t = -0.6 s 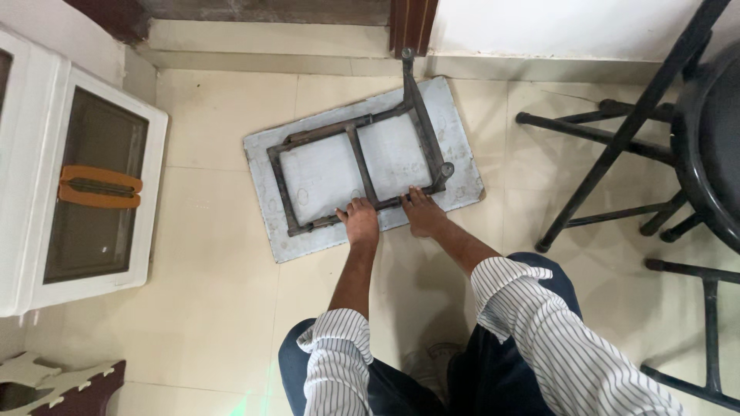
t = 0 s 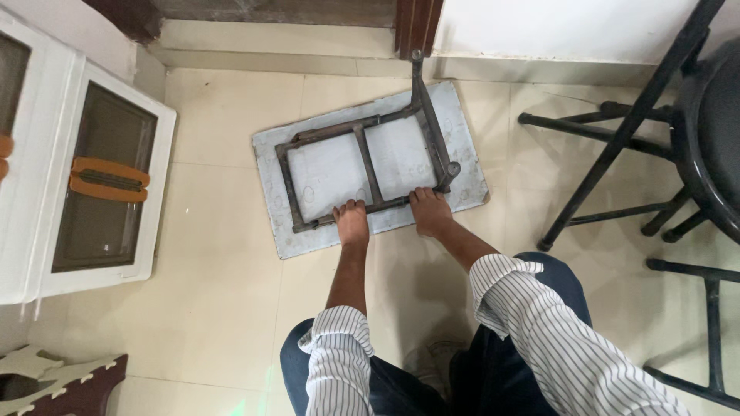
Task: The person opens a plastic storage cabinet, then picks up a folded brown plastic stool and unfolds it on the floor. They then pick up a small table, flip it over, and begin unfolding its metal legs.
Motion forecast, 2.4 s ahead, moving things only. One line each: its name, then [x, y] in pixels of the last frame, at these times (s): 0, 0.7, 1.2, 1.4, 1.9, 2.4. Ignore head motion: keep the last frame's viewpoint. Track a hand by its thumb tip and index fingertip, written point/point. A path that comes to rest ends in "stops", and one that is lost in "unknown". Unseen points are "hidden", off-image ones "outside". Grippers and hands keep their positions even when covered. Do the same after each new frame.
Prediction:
small grey folding table with metal legs: [370, 170] [408, 160] [434, 135] [426, 150] stops
left hand: [357, 212]/[359, 207] [384, 204]/[387, 203] [398, 189]/[404, 174] [387, 171]/[380, 158] [224, 190]/[243, 159] unknown
right hand: [422, 222]/[413, 193] [437, 225]/[440, 196] [449, 191]/[457, 173] [446, 162]/[449, 144] [445, 79]/[412, 75] unknown

